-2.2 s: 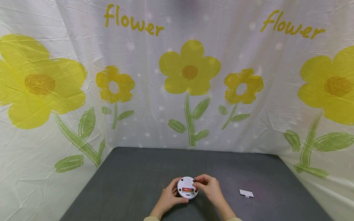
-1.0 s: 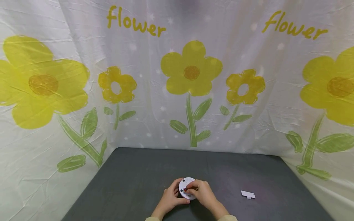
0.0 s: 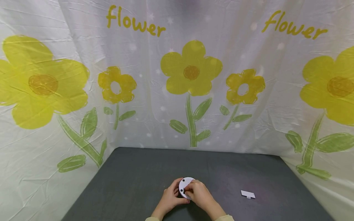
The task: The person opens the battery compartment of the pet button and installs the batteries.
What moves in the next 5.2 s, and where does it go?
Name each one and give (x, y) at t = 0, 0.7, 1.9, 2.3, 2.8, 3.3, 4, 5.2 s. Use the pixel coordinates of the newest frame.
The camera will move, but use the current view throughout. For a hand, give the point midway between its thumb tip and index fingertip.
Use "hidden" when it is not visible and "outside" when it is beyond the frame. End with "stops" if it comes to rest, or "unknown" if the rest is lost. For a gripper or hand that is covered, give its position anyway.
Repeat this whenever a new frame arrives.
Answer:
right hand: (182, 191) (186, 184) (187, 185) (189, 183) (210, 182) (230, 185) (244, 190) (244, 195)

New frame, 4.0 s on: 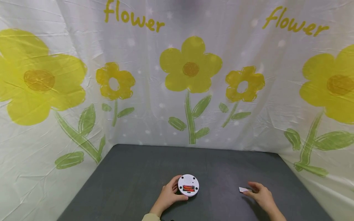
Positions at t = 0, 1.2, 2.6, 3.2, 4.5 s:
white battery cover: (245, 190) (245, 190) (208, 186) (195, 188) (189, 189)
right hand: (242, 187) (242, 192) (204, 187) (192, 188) (186, 190)

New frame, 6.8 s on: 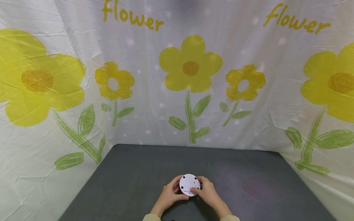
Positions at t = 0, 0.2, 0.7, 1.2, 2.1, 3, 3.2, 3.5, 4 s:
round white pet button with blue top: (190, 185) (190, 185) (190, 185) (190, 185) (196, 180) (195, 170) (197, 174) (198, 182) hidden
white battery cover: (189, 190) (189, 190) (190, 190) (190, 190) (196, 185) hidden hidden hidden hidden
left hand: (183, 185) (183, 185) (184, 184) (183, 186) (189, 179) (188, 170) (190, 174) (192, 183) unknown
right hand: (190, 183) (190, 184) (191, 183) (191, 182) (199, 174) (198, 167) (198, 172) (200, 181) unknown

